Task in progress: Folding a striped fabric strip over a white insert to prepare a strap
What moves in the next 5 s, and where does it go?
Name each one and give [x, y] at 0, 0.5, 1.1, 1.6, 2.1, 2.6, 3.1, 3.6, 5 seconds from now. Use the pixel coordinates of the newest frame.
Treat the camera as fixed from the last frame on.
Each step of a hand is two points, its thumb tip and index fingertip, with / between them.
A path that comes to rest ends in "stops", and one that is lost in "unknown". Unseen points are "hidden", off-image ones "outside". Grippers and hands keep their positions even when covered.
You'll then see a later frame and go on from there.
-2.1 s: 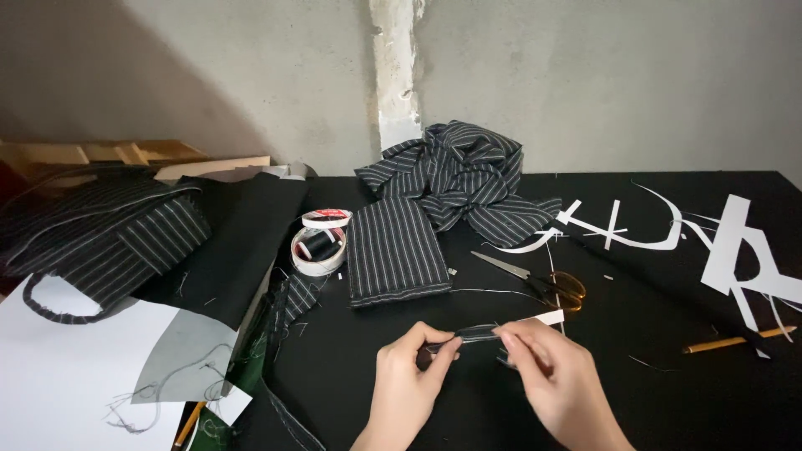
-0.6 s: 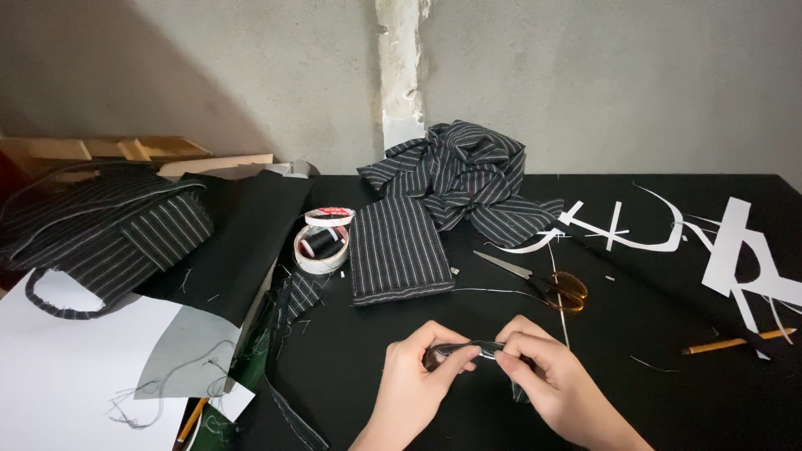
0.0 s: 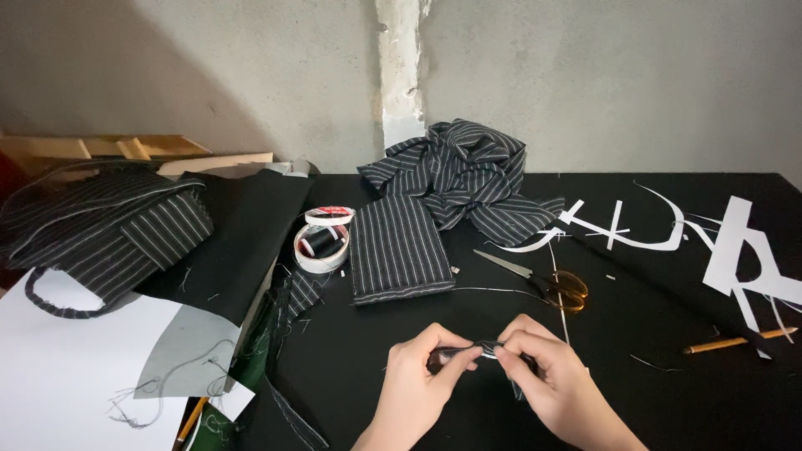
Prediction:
striped fabric strip with white insert: [480, 347] [482, 348] [475, 351] [472, 358] [473, 360] [475, 348] [496, 377] [501, 379] [483, 383]
sewing needle with thread: hidden [482, 348] hidden hidden hidden [468, 348] [495, 373] hidden [612, 276]
left hand: [479, 353]/[472, 352] [472, 359]/[471, 356] [458, 371]/[461, 367] [456, 373]/[451, 377] [462, 376]/[459, 377] [465, 358]/[465, 358] [493, 383]/[489, 385] [484, 378]/[479, 376] [469, 376]/[463, 327]
right hand: [499, 350]/[508, 381] [494, 352]/[492, 369] [477, 355]/[474, 377] [477, 360]/[471, 373] [477, 368]/[469, 375] [499, 348]/[499, 360] [496, 356]/[483, 361] [568, 298]/[561, 307] [632, 287]/[618, 276]

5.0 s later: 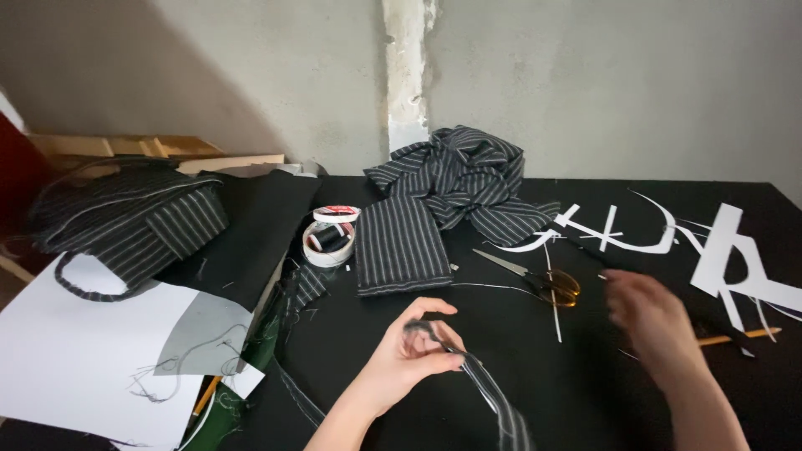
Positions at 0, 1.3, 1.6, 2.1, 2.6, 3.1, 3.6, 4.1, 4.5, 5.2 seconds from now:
striped fabric strip with white insert: [474, 367] [474, 345] stops
sewing needle with thread: [601, 277] [488, 334] [485, 337] [484, 334] [493, 316] [478, 351] [476, 352] [478, 344] [477, 340] [472, 339]
left hand: [461, 360]/[457, 316] [471, 356]/[475, 343] [475, 355]/[478, 339] [470, 344]/[469, 346] [463, 341]/[465, 350] [467, 346]/[469, 355] [467, 348]/[468, 347] [468, 350]/[460, 357] [467, 352]/[457, 353] [460, 352]/[456, 352]
right hand: [620, 287]/[608, 277] [501, 339]/[497, 357] [496, 342]/[491, 356] [497, 340]/[491, 356] [508, 333]/[502, 329] [487, 354]/[504, 374] [485, 352]/[498, 372] [485, 350]/[494, 367] [482, 348]/[489, 363] [477, 348]/[476, 356]

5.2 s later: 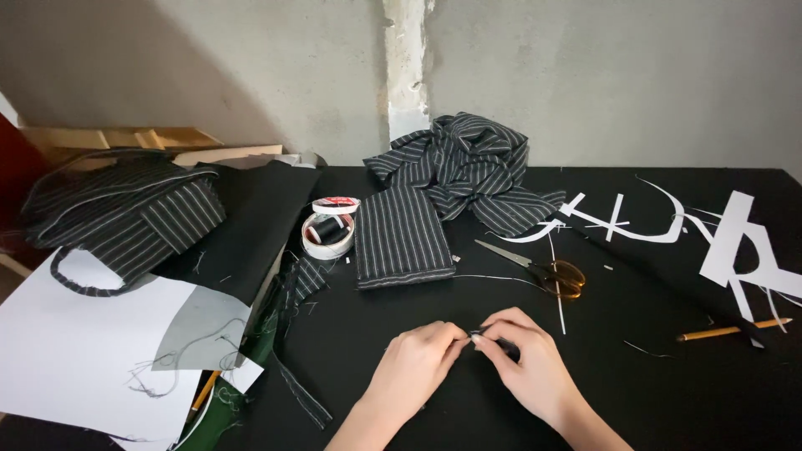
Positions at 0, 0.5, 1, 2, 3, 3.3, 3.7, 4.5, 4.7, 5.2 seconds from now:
striped fabric strip with white insert: [475, 335] [471, 341] [475, 344] [474, 343] [476, 337] [487, 368] [490, 355] [484, 364] [483, 365] [492, 400]
sewing needle with thread: [474, 332] hidden hidden hidden [467, 321] [481, 350] [556, 289] [713, 277] hidden hidden
left hand: [462, 345]/[458, 346] [454, 347]/[448, 359] [456, 353]/[459, 358] [457, 352]/[459, 355] [465, 347]/[461, 349] [487, 373]/[483, 375] [480, 365]/[475, 366] [473, 372]/[470, 367] [473, 371]/[472, 363] [489, 399]/[489, 391]
right hand: [479, 342]/[478, 350] [470, 351]/[469, 361] [477, 353]/[476, 365] [472, 359]/[470, 360] [487, 335]/[486, 341] [492, 348]/[478, 355] [581, 282]/[579, 290] [733, 279]/[721, 283] [680, 266]/[669, 268] [481, 381]/[473, 388]

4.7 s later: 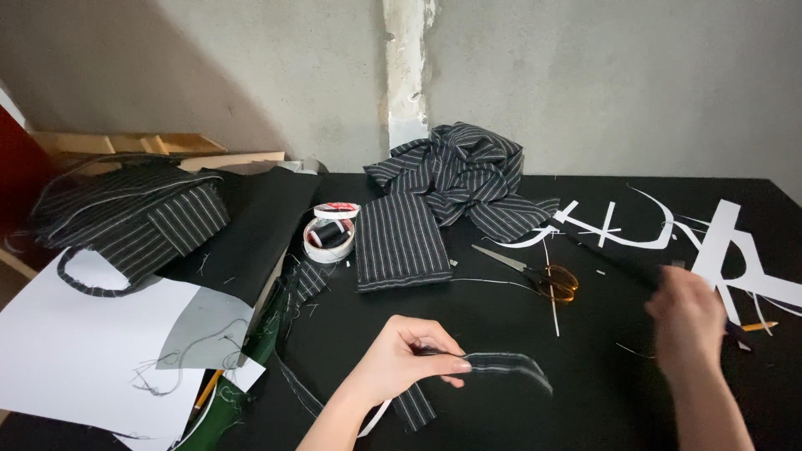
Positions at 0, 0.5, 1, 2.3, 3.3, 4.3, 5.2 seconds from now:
striped fabric strip with white insert: [477, 362] [485, 396] [477, 336] [448, 346] [477, 342] [481, 346] [481, 354]
left hand: [467, 368]/[467, 361] [482, 394]/[483, 386] [480, 348]/[486, 328] [408, 278]/[417, 291] [446, 306]/[446, 302] [470, 329]/[457, 281] [474, 342]/[467, 287]
right hand: [667, 270]/[657, 272] [475, 379]/[467, 386] [494, 343]/[499, 348] [475, 384]/[510, 396] [494, 359]/[513, 374] [492, 364]/[513, 376] [502, 332]/[504, 344]

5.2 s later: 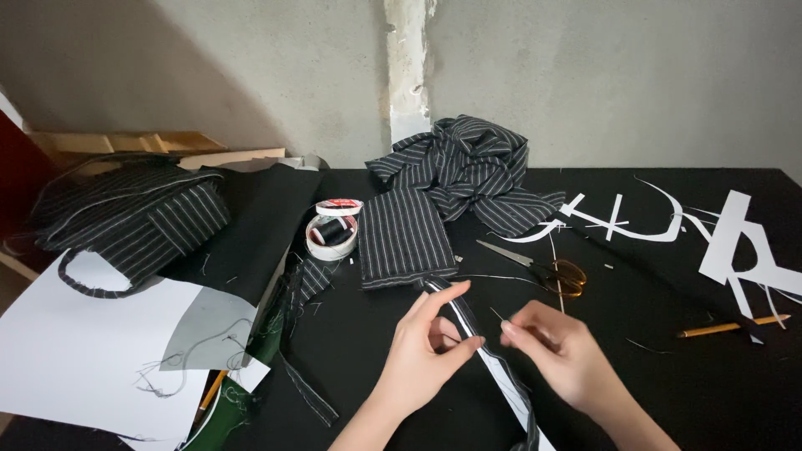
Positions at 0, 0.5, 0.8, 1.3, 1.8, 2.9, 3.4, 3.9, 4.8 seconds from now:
sewing needle with thread: [497, 314] [488, 339] [487, 339] [485, 333] [483, 329] [484, 336] [479, 341] [481, 343] [476, 339]
left hand: [481, 341]/[472, 285] [485, 349]/[480, 289] [482, 347]/[480, 289] [478, 348]/[481, 292] [478, 342]/[473, 284] [480, 349]/[487, 297] [479, 350]/[495, 307] [484, 348]/[504, 311] [473, 346]/[483, 293]
right hand: [509, 330]/[511, 342] [499, 345]/[510, 362] [498, 344]/[506, 363] [494, 341]/[502, 360] [495, 342]/[494, 348] [496, 346]/[491, 345] [494, 349]/[489, 346] [495, 352]/[494, 359] [482, 349]/[480, 333]

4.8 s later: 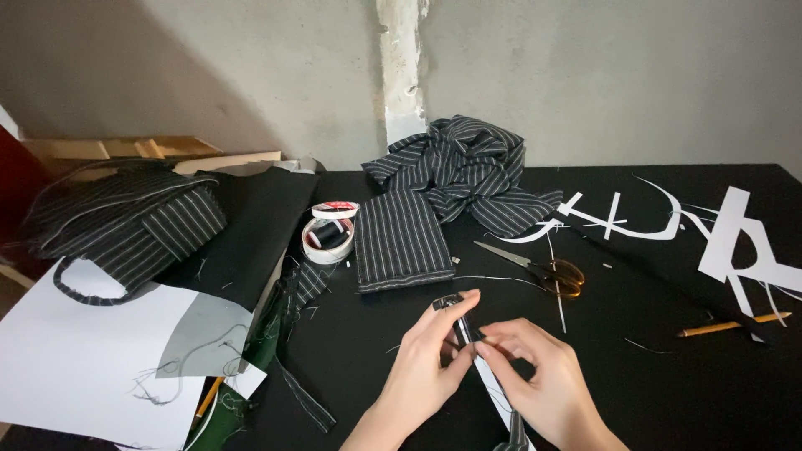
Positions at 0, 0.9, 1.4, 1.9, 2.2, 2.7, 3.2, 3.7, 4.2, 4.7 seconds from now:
striped fabric strip with white insert: [479, 353] [494, 365] [498, 369] [500, 373] [499, 374] [496, 371] [484, 359] stops
sewing needle with thread: [474, 342] hidden hidden hidden [661, 268] [713, 276] [616, 303] [483, 339] [481, 343] [477, 344]
left hand: [471, 349]/[480, 296] [486, 360]/[491, 301] [496, 370]/[501, 309] [496, 372]/[496, 305] [496, 375]/[496, 305] [491, 373]/[492, 301] [482, 359]/[478, 287] [480, 363]/[475, 287] stops
right hand: [480, 351]/[478, 336] [500, 329]/[491, 339] [499, 332]/[489, 341] [597, 280]/[597, 285] [668, 266]/[667, 276] [725, 279]/[723, 283] [691, 262]/[685, 255] [495, 345]/[485, 338] [492, 344]/[483, 344] [489, 346]/[481, 345]

